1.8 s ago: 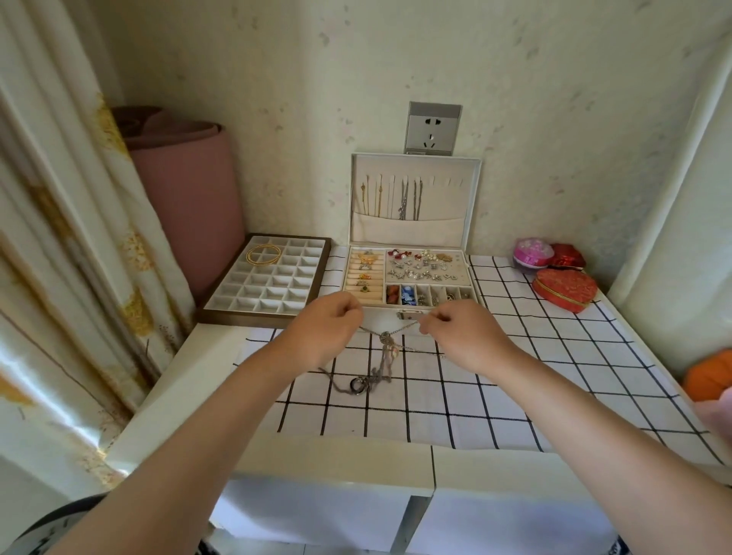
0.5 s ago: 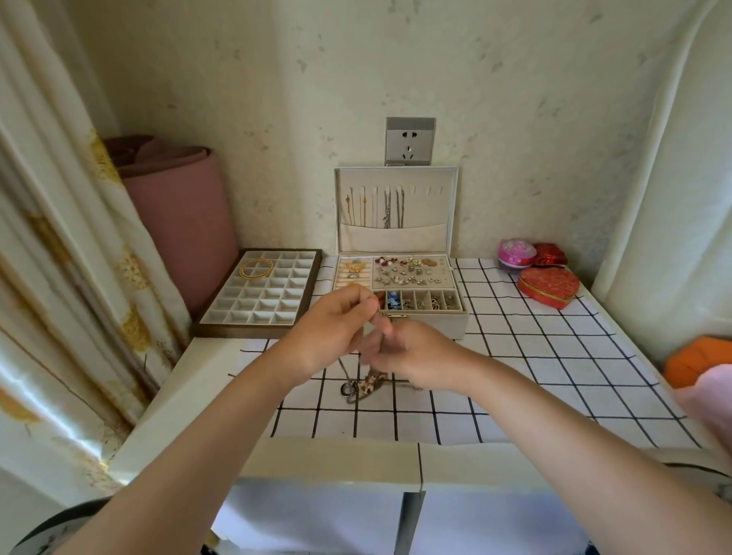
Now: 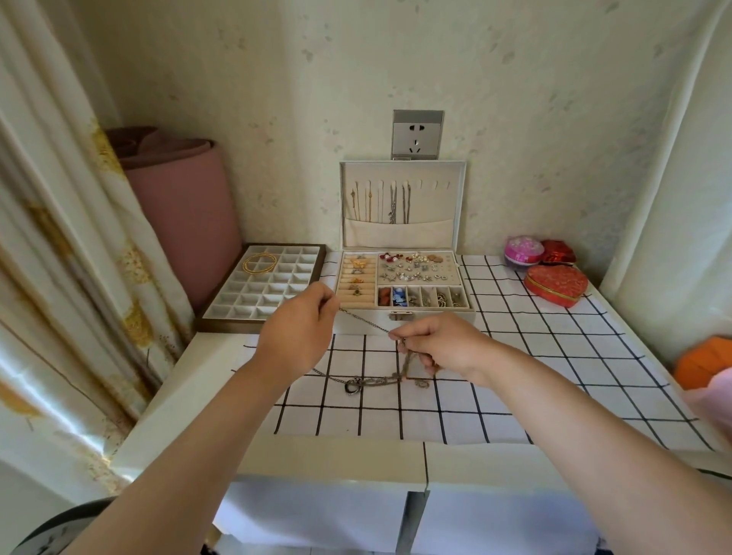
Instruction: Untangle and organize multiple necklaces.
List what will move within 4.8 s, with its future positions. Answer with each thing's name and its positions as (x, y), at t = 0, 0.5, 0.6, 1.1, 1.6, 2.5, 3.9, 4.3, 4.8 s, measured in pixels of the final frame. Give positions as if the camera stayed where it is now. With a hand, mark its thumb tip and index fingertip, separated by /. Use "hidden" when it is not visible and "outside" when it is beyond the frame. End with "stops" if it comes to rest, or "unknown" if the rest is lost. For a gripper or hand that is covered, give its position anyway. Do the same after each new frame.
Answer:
tangled bunch of necklaces: (395, 366) (397, 363) (393, 361) (387, 359) (389, 361) (389, 356) (422, 343) (445, 360) (435, 373)
left hand: (333, 296)/(333, 309) (341, 334)/(346, 343) (351, 341)/(365, 337) (375, 331)/(387, 339) (395, 336)/(394, 339) (378, 324)/(382, 335) (392, 306)/(394, 308) (368, 319)/(379, 329) (357, 364)/(349, 383)
right hand: (403, 344)/(391, 339) (403, 328)/(396, 337) (397, 325)/(392, 331) (391, 327)/(398, 350) (390, 324)/(392, 342) (393, 315)/(408, 344) (446, 322)/(453, 348) (482, 350)/(495, 366) (471, 360)/(456, 354)

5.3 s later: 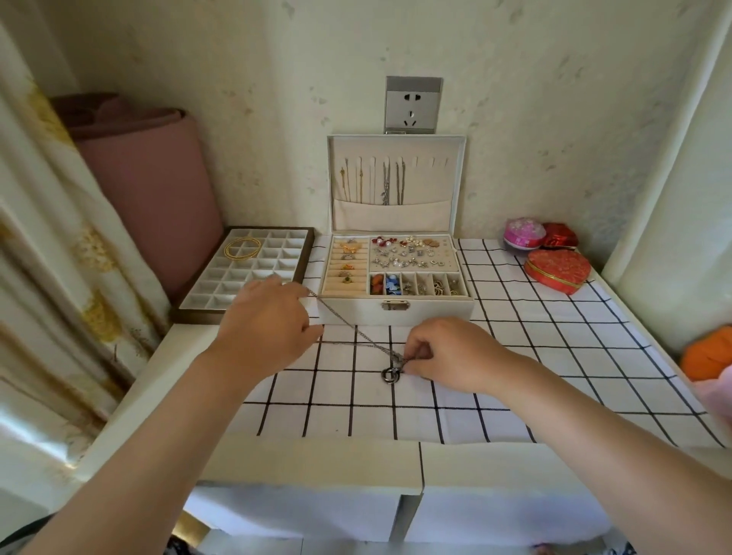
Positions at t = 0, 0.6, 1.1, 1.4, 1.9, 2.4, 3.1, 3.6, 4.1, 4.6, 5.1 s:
tangled bunch of necklaces: (391, 364) (385, 366) (391, 361) (386, 348) (377, 354) (383, 352) (390, 355) (386, 363) (382, 368) (395, 356) (390, 357)
left hand: (326, 323)/(301, 341) (317, 342)/(320, 337) (377, 341)/(379, 348) (370, 323)/(370, 325) (371, 328)/(374, 338) (367, 329)/(373, 335) (367, 335)/(369, 334) (368, 345)/(370, 332) (362, 351)/(378, 355) (399, 350)/(402, 342) (397, 320)/(401, 333)
right hand: (403, 369)/(406, 360) (390, 351)/(384, 352) (387, 336)/(387, 347) (391, 313)/(386, 321) (377, 332)/(374, 330) (396, 310)/(383, 326) (386, 324)/(411, 334) (384, 341)/(376, 337) (385, 354)/(381, 359) (404, 315)/(398, 328) (390, 340)/(387, 321)

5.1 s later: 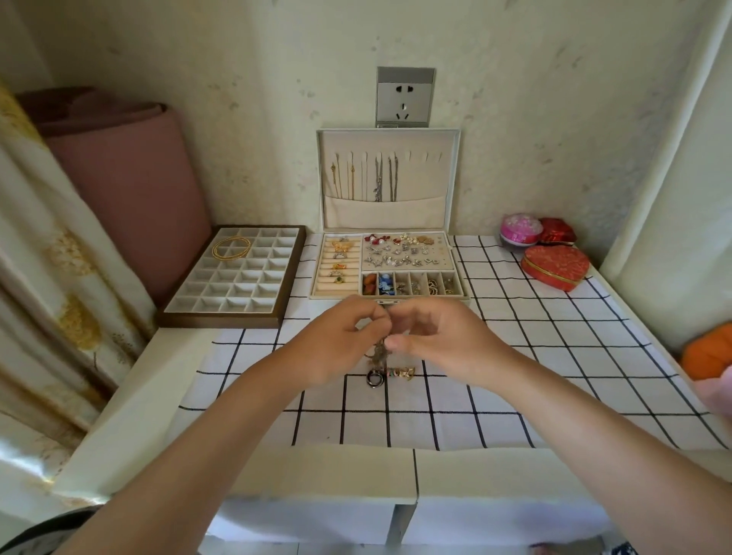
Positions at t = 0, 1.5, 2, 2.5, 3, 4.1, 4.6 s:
tangled bunch of necklaces: (382, 362) (443, 322) (460, 349) (459, 333) (478, 329) (453, 363) (424, 365)
left hand: (389, 322)/(393, 336) (416, 326)/(425, 337) (413, 317)/(424, 326) (452, 369)/(451, 335) (453, 353)/(443, 358) (402, 357)/(414, 363) (403, 366)/(407, 354)
right hand: (382, 344)/(379, 323) (471, 299)/(456, 301) (458, 322)/(473, 349) (493, 303)/(501, 327) (520, 300)/(554, 319) (526, 347)/(506, 346) (427, 367)/(420, 360)

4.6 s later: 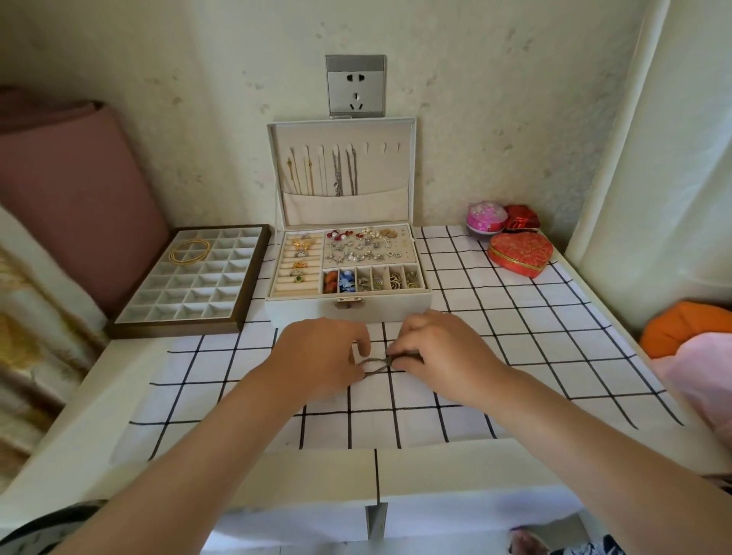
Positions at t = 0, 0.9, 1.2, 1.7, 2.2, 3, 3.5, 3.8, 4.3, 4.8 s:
tangled bunch of necklaces: (387, 362) (410, 349) (418, 345) (405, 347) (413, 349) (388, 338) (384, 349) (392, 361) (378, 363) (380, 363)
left hand: (365, 364)/(369, 351) (388, 326)/(391, 332) (401, 323)/(404, 327) (393, 342)/(402, 341) (406, 348)/(414, 336) (377, 332)/(373, 332) (358, 335)/(362, 329) (366, 361)/(372, 352) (371, 351)/(369, 360) (364, 338)/(363, 350)
right hand: (389, 364)/(383, 357) (411, 331)/(416, 329) (416, 321)/(417, 324) (406, 342)/(405, 344) (402, 322)/(398, 327) (421, 314)/(422, 333) (434, 323)/(436, 322) (458, 334)/(454, 343) (379, 367)/(382, 366) (374, 347)/(372, 350)

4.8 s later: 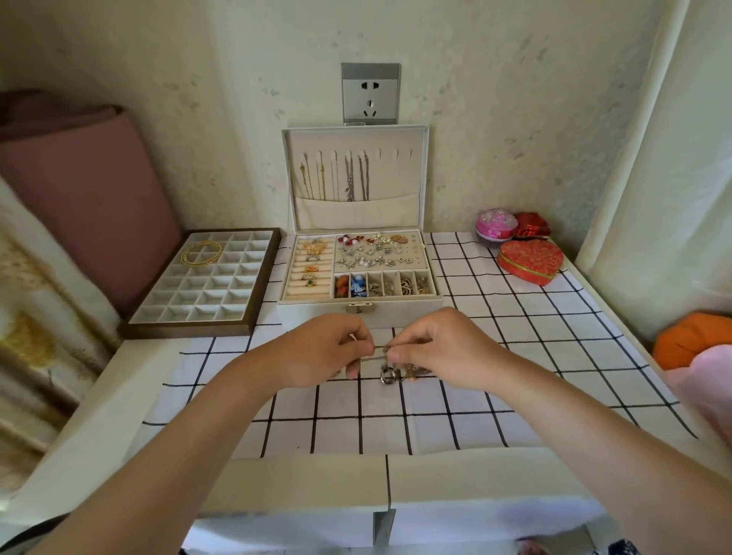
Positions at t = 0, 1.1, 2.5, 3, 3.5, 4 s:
tangled bunch of necklaces: (391, 368) (396, 383) (407, 381) (408, 359) (404, 361) (406, 353)
left hand: (375, 343)/(375, 355) (372, 395)/(379, 365) (409, 400)/(405, 352) (401, 387)/(394, 345) (388, 357)/(384, 341) (380, 350)/(370, 354)
right hand: (385, 352)/(383, 355) (413, 354)/(425, 332) (399, 353)/(412, 360) (458, 277)/(460, 288) (422, 354)/(430, 361) (426, 345)/(429, 347)

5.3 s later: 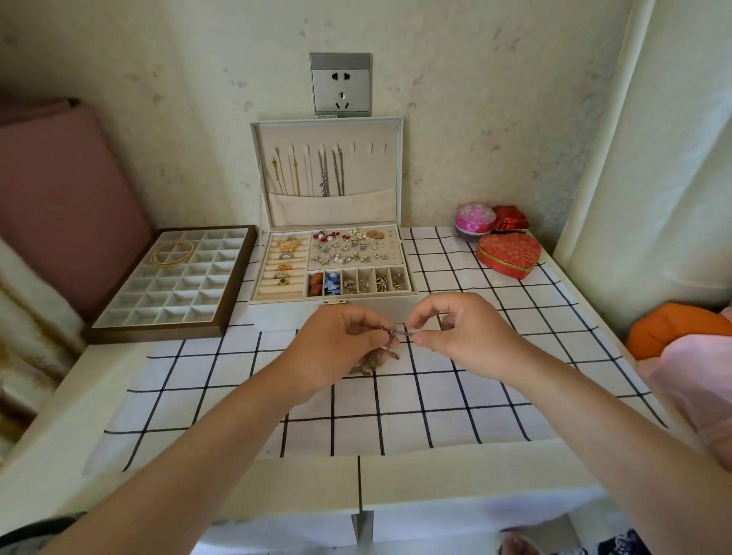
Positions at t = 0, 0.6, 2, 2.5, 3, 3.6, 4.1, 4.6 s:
left hand: (384, 336)/(395, 330) (384, 329)/(393, 325) (391, 322)/(398, 332) (392, 331)/(393, 340) (389, 338)/(394, 342) (366, 317)/(383, 332) (382, 315)/(388, 335) (377, 327)/(378, 343)
right hand: (412, 336)/(408, 331) (400, 324)/(400, 331) (394, 335)/(389, 334) (398, 332)/(398, 339) (404, 344)/(404, 342) (418, 321)/(408, 331) (383, 334)/(374, 323) (402, 309)/(419, 338)

